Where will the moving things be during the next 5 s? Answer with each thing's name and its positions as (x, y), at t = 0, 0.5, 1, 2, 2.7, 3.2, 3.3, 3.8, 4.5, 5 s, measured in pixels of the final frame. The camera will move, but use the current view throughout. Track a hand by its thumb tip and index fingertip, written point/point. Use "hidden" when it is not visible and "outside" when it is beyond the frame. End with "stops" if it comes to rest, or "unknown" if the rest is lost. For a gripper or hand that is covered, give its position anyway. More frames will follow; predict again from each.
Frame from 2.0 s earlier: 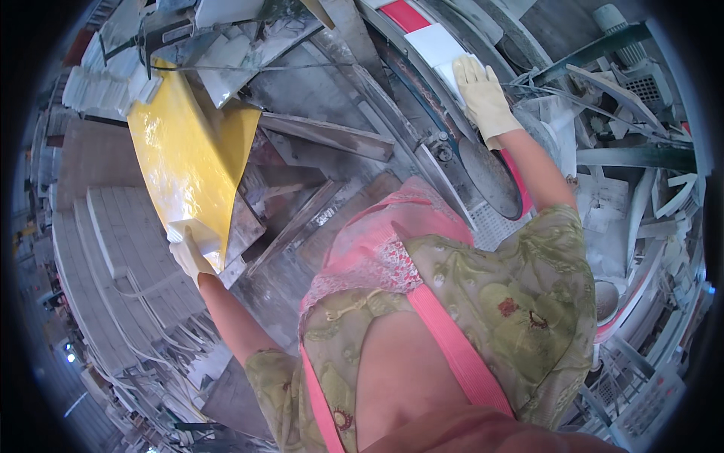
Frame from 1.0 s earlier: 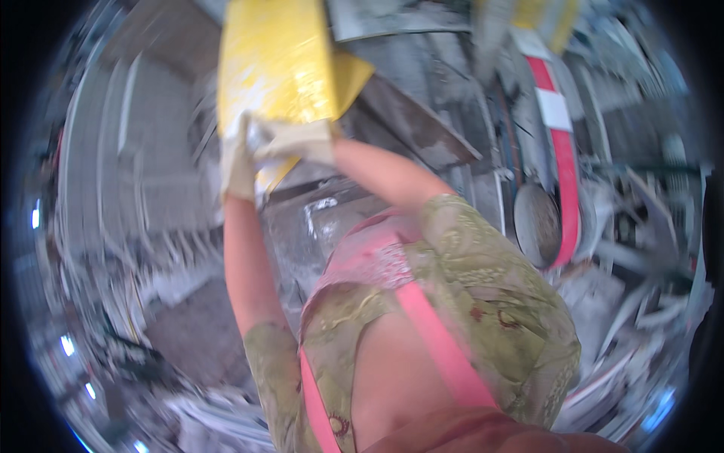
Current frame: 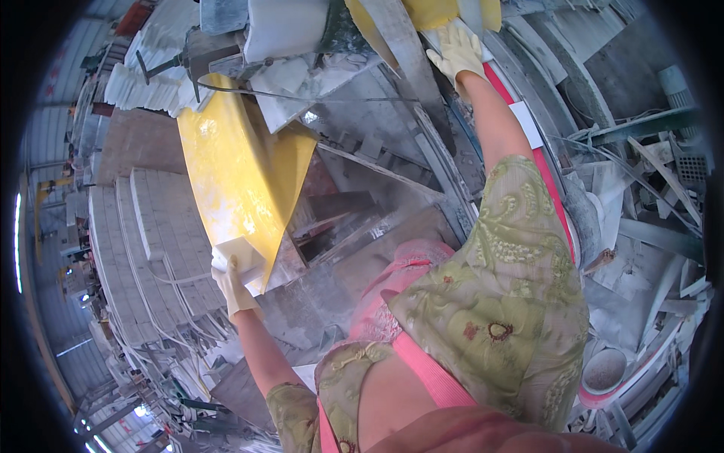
white square marble tile: (524, 125) (524, 125) (527, 167) (509, 128) (231, 251) hidden hidden hidden hidden hidden
white square marble tile: (462, 43) (502, 106) (504, 111) (506, 107) (237, 237) hidden hidden hidden hidden hidden
white square marble tile: hidden hidden hidden (453, 46) (453, 46) (453, 46) (453, 46) (466, 59) (513, 120) (349, 143)
left hand: (233, 255)/(219, 253) (230, 250)/(222, 251) (231, 247)/(224, 248) (234, 251)/(226, 243) (230, 244)/(224, 241) (237, 246)/(227, 249) (238, 246)/(227, 248) (237, 245)/(224, 246) (239, 245)/(227, 245) (241, 235)/(227, 236)
right hand: (430, 51)/(442, 27) (480, 116)/(489, 86) (526, 166)/(519, 135) (514, 121)/(509, 98) (228, 255)/(229, 238) (302, 154)/(304, 149) (370, 76)/(378, 78) (451, 69)/(461, 44) (517, 139)/(502, 105) (361, 132)/(359, 123)

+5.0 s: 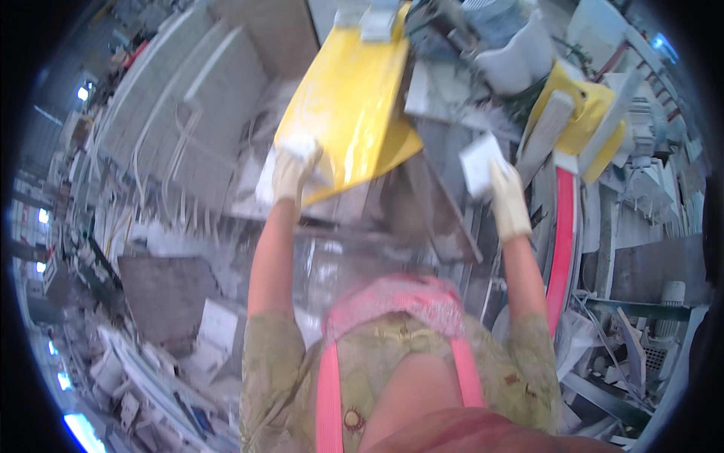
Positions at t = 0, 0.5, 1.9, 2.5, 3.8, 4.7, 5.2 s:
stack of white marble tiles: (303, 161) (301, 158) (311, 158) (279, 158) (270, 77) (393, 13) (393, 13)
white square marble tile: (483, 165) (317, 149) hidden hidden hidden hidden hidden
left hand: (319, 150)/(300, 139) (313, 146)/(292, 146) (326, 152)/(298, 158) (283, 156)/(295, 160) (263, 74)/(282, 83) outside/(400, 9) (388, 3)/(391, 15)
right hand: (494, 167)/(488, 161) (308, 162)/(316, 137) (322, 196)/(328, 160) (323, 185)/(336, 161) (328, 124)/(337, 105) (322, 129)/(333, 115) (320, 123)/(331, 112)

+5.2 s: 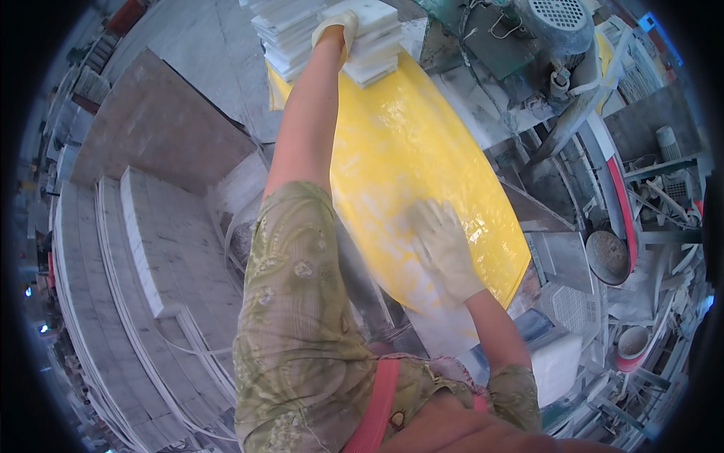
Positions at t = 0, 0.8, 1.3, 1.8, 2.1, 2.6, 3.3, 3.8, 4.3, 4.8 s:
left hand: (348, 13)/(347, 29) (345, 308)/(354, 300) (374, 372)/(382, 371) (509, 322)/(507, 318) (527, 296)/(525, 286) (508, 251)/(502, 240) (510, 261)/(500, 264) (509, 260)/(501, 262) stops
right hand: (418, 238)/(417, 215) (420, 227)/(415, 202) (472, 229)/(473, 200) (584, 276)/(589, 267) (598, 279)/(603, 274) (609, 223)/(613, 213) (588, 217)/(589, 219) (588, 211)/(585, 206) stops

